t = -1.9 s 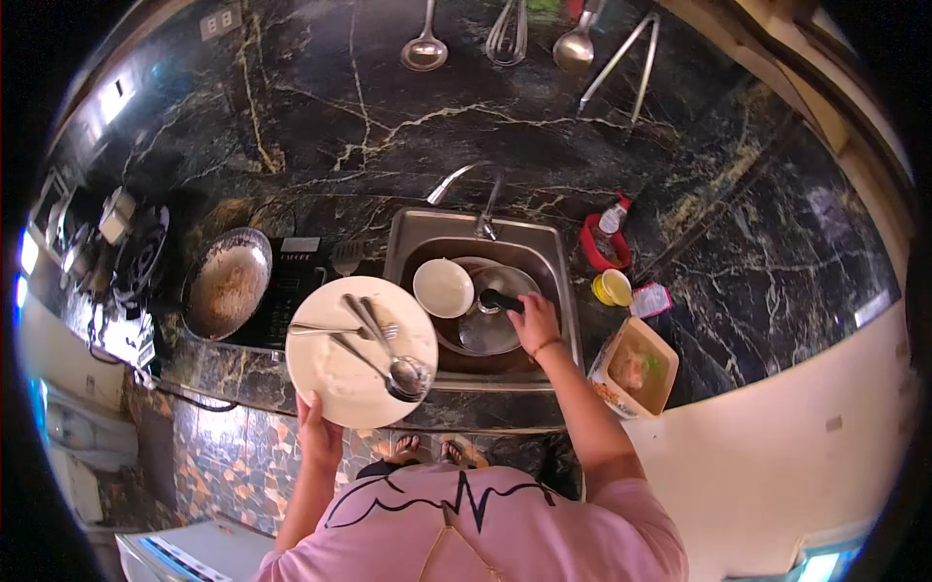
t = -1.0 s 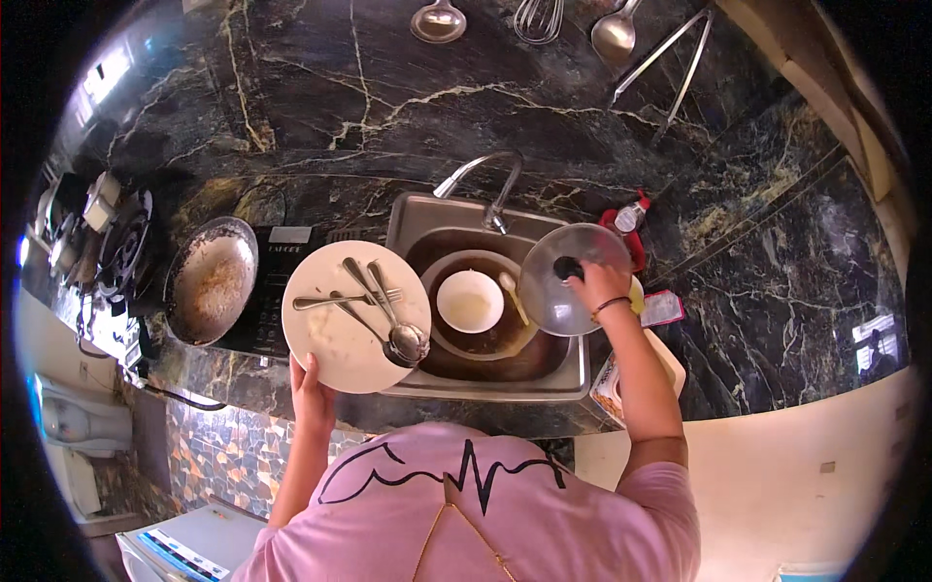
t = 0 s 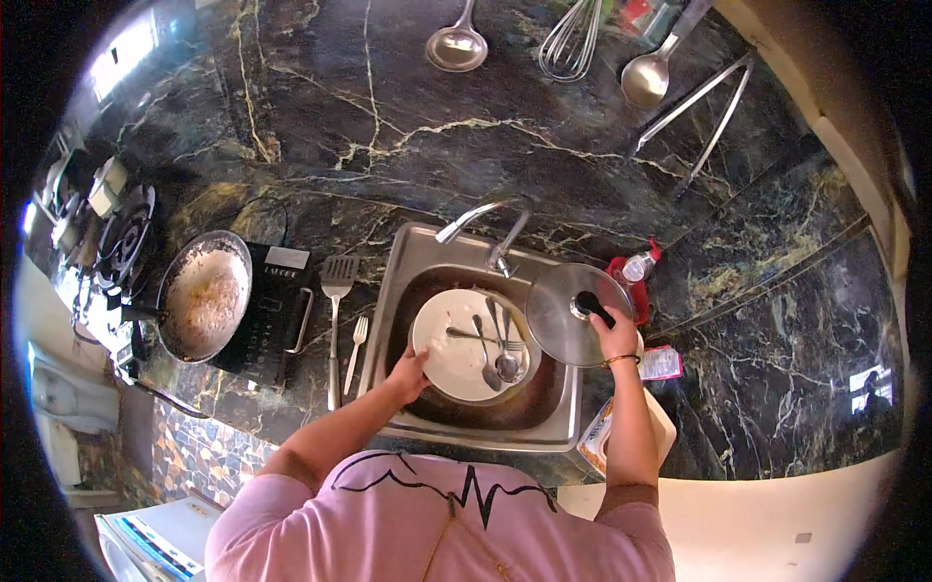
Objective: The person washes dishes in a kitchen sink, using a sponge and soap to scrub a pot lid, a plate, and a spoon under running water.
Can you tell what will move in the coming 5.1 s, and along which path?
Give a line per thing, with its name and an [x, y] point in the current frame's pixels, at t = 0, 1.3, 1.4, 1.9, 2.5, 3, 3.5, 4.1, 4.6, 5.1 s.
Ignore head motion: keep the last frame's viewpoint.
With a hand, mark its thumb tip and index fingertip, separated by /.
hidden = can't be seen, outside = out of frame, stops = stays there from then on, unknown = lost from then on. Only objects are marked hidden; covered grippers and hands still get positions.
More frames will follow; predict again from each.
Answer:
glass pot lid with black handle: [578, 313] [405, 268] [404, 261] [429, 287] [441, 321] [456, 318] [515, 333] [504, 356] [493, 339] [478, 333]
chrome faucet spout: [488, 208] [488, 208] [488, 208] [488, 208] [488, 208] [508, 239] [487, 237] [547, 236] [535, 247] [535, 247]
left hand: [429, 349]/[429, 337] [369, 380]/[372, 368] [355, 383]/[358, 372] [369, 337]/[374, 328] [394, 285]/[405, 292] [407, 275]/[414, 293] [471, 317]/[472, 315] [541, 280]/[536, 266] [448, 327]/[439, 296] [433, 315]/[425, 304]
right hand: [593, 315]/[606, 307] [426, 283]/[439, 265] [421, 276]/[436, 258] [458, 310]/[468, 296] [485, 295]/[501, 272] [533, 229]/[503, 234] [543, 352]/[547, 322] [500, 383]/[493, 355] [473, 395]/[474, 370] [447, 361]/[441, 331]

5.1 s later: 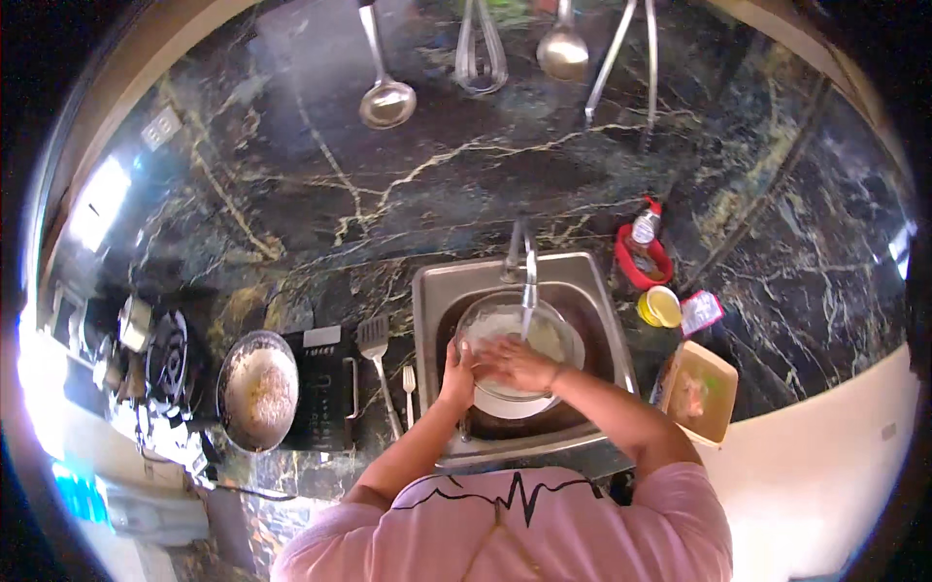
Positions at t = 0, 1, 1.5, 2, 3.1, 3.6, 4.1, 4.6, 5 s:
glass pot lid with black handle: [514, 346] [567, 335] [527, 362] [538, 373] [525, 364] [514, 341] [488, 340] [494, 333] [485, 331]
gray steel wool scrubber: [644, 262] [644, 262] [644, 262] [644, 262] [530, 322] [498, 326] [476, 362] [474, 342] [530, 330]
left hand: [467, 345]/[457, 337] [529, 378]/[530, 371] [576, 321]/[577, 314] [492, 364]/[493, 342] [493, 395]/[492, 349] [485, 381]/[477, 327] [463, 379]/[445, 323] [473, 374]/[465, 326] [466, 374]/[441, 319]
right hand: [494, 381]/[479, 356] [599, 342]/[611, 306] [578, 370]/[579, 335] [598, 318]/[593, 309] [521, 330]/[521, 324] [494, 337]/[496, 319] [480, 375]/[474, 361] [464, 348]/[467, 342] [519, 334]/[521, 328]

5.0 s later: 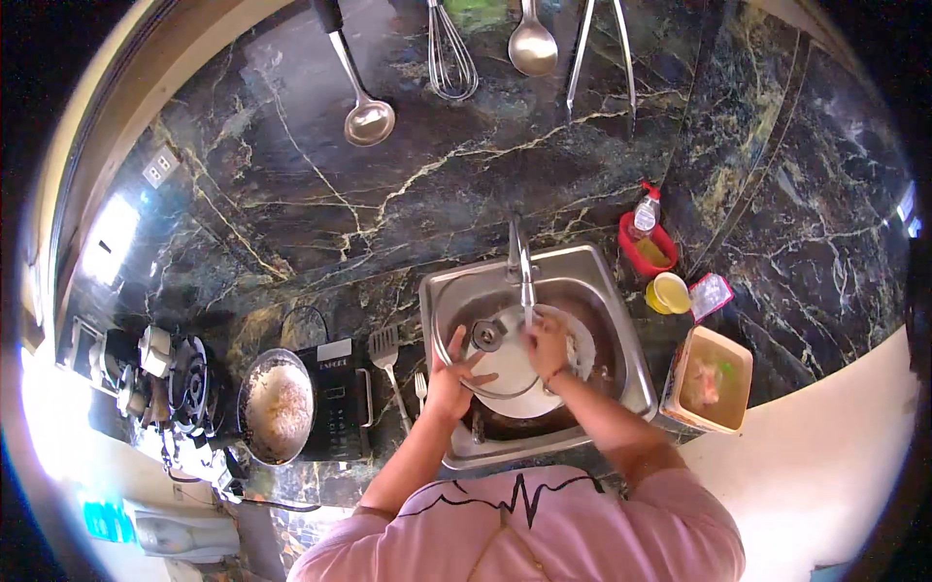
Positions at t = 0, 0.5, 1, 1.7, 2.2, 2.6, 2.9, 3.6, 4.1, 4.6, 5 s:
glass pot lid with black handle: [489, 333] [503, 344] [489, 328] [493, 352] [508, 355] [515, 348] [494, 331] [567, 328] [548, 342] [539, 348] [540, 345]
gray steel wool scrubber: [536, 329] [497, 347] [483, 373] [544, 361] [517, 301] [513, 297] [541, 333] [607, 349] [545, 395] [509, 311] [512, 322]
left hand: [472, 377]/[445, 324] [487, 384]/[460, 334] [464, 371]/[446, 319] [459, 364]/[438, 338] [477, 370]/[458, 342] [486, 370]/[464, 338] [467, 351]/[446, 324] [537, 315]/[550, 323] [514, 313]/[530, 310] [526, 367]/[520, 331] [513, 378]/[515, 328]
right hand: [526, 333]/[527, 327] [494, 341]/[496, 335] [482, 380]/[477, 372] [536, 371]/[538, 369] [502, 308]/[505, 309] [511, 296]/[520, 289] [535, 337]/[543, 328] [594, 357]/[603, 325] [547, 401]/[537, 374] [500, 308]/[502, 302] [512, 310]/[504, 296]

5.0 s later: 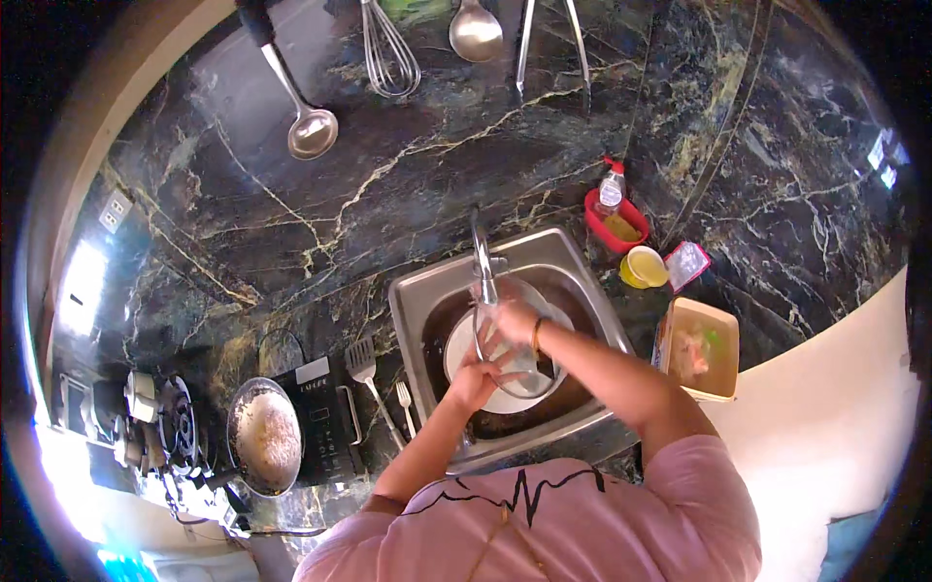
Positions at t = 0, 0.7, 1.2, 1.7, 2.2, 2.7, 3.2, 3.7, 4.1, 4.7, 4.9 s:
glass pot lid with black handle: [521, 336] [516, 335] [519, 340] [516, 340] [507, 346] [512, 342] [521, 342] [527, 351] [531, 357] [518, 355] [513, 341]
gray steel wool scrubber: [489, 316] [515, 269] [515, 269] [516, 269] hidden hidden hidden hidden hidden hidden hidden
left hand: [497, 373]/[493, 321] [479, 357]/[482, 323] [495, 358]/[496, 319] [489, 369]/[489, 326] [482, 376]/[483, 335] [495, 375]/[497, 334] [496, 370]/[502, 338] [505, 383]/[511, 340] [500, 367]/[506, 329] [485, 371]/[484, 325] [463, 361]/[461, 317]
right hand: [488, 303]/[478, 290] [512, 268]/[514, 275] [475, 289]/[476, 285] [509, 264]/[511, 273] [480, 304]/[473, 290] [481, 296]/[482, 292] [471, 317]/[464, 306] [501, 293]/[499, 292] [491, 303]/[489, 301] [505, 292]/[498, 288] [543, 299]/[534, 282]

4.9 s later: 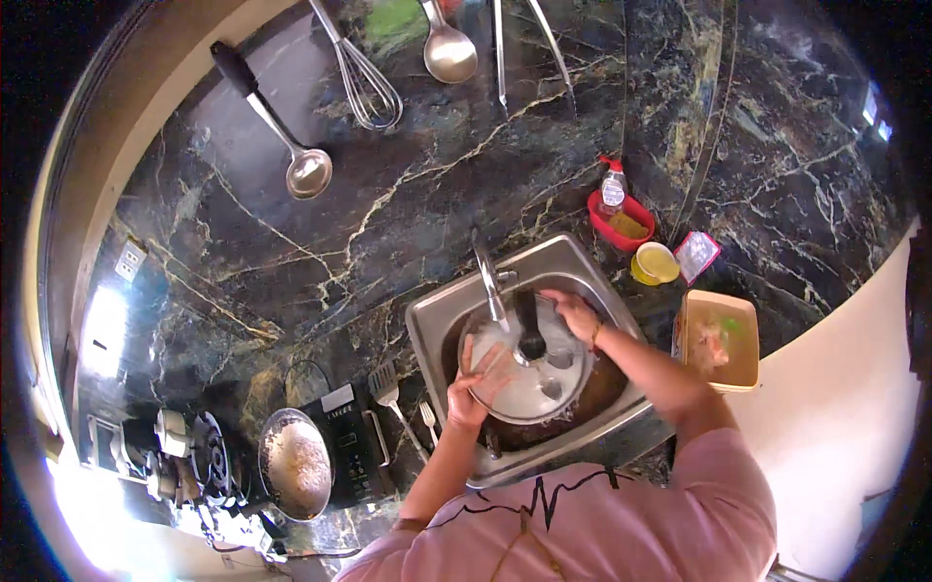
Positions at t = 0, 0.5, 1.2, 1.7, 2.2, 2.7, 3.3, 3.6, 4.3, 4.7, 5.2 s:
glass pot lid with black handle: [526, 355] [529, 349] [554, 355] [534, 345] [550, 351] [559, 359] [523, 368] [520, 367] [519, 358] [504, 354] [539, 364]
gray steel wool scrubber: hidden [532, 378] [594, 342] [535, 399] [603, 348] [569, 338] [501, 397] [545, 344] [516, 319] [536, 327] [522, 327]
left hand: [479, 380]/[473, 337] [479, 353]/[482, 330] [497, 355]/[513, 346] [488, 349]/[501, 340] [492, 357]/[506, 352] [533, 338]/[554, 342] [496, 389]/[484, 361] [493, 404]/[475, 357] [505, 398]/[475, 352] [494, 395]/[459, 350] [518, 386]/[500, 345]
right hand: [553, 309]/[542, 293] [530, 383]/[534, 377] [578, 345]/[585, 346] [531, 391]/[532, 384] [615, 321]/[600, 322] [566, 364]/[565, 332] [518, 414]/[495, 399] [539, 355]/[538, 348] [505, 317]/[507, 311] [531, 329]/[529, 321] [529, 336]/[521, 321]

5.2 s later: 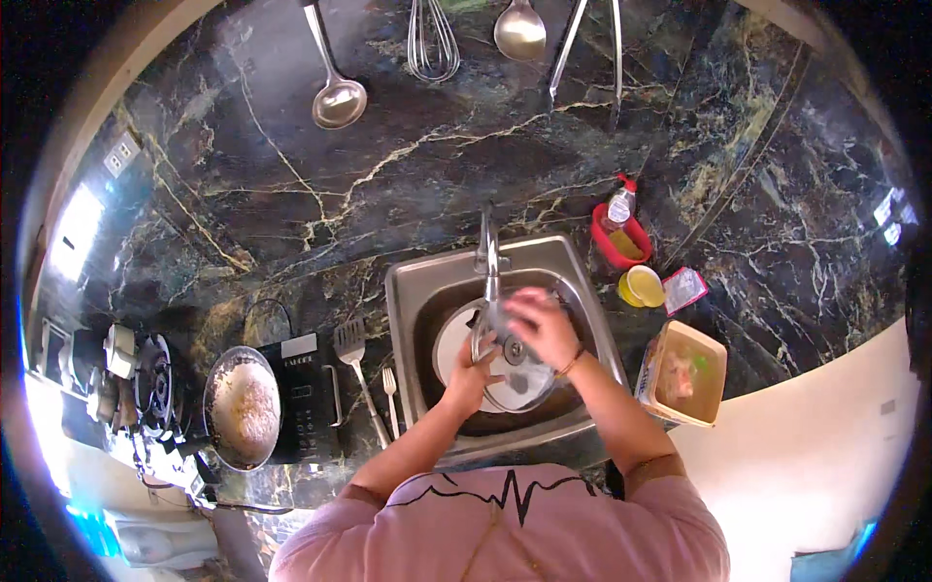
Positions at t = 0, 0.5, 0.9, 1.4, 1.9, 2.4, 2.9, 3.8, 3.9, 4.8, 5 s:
glass pot lid with black handle: [514, 354] [523, 356] [518, 359] [510, 352] [512, 350] [507, 354] [505, 351] [503, 364] [502, 362] [482, 336] [516, 331]
gray steel wool scrubber: [508, 313] [488, 326] [481, 337] [503, 300] [520, 287] [485, 306] [459, 334] [467, 318] [467, 316] [547, 353] [579, 325]
left hand: [488, 370]/[479, 326] [495, 371]/[484, 326] [490, 372]/[481, 331] [479, 371]/[472, 326] [476, 354]/[475, 330] [477, 357]/[474, 330] [475, 360]/[474, 331] [469, 342]/[473, 324] [468, 341]/[474, 323] [434, 340]/[434, 330] [473, 347]/[482, 345]
right hand: [513, 324]/[510, 307] [493, 337]/[489, 326] [487, 341]/[479, 334] [491, 315]/[489, 302] [502, 297]/[507, 282] [480, 312]/[479, 301] [463, 351]/[458, 341] [474, 315]/[474, 304] [467, 322]/[466, 310] [550, 337]/[545, 333] [559, 335]/[570, 312]

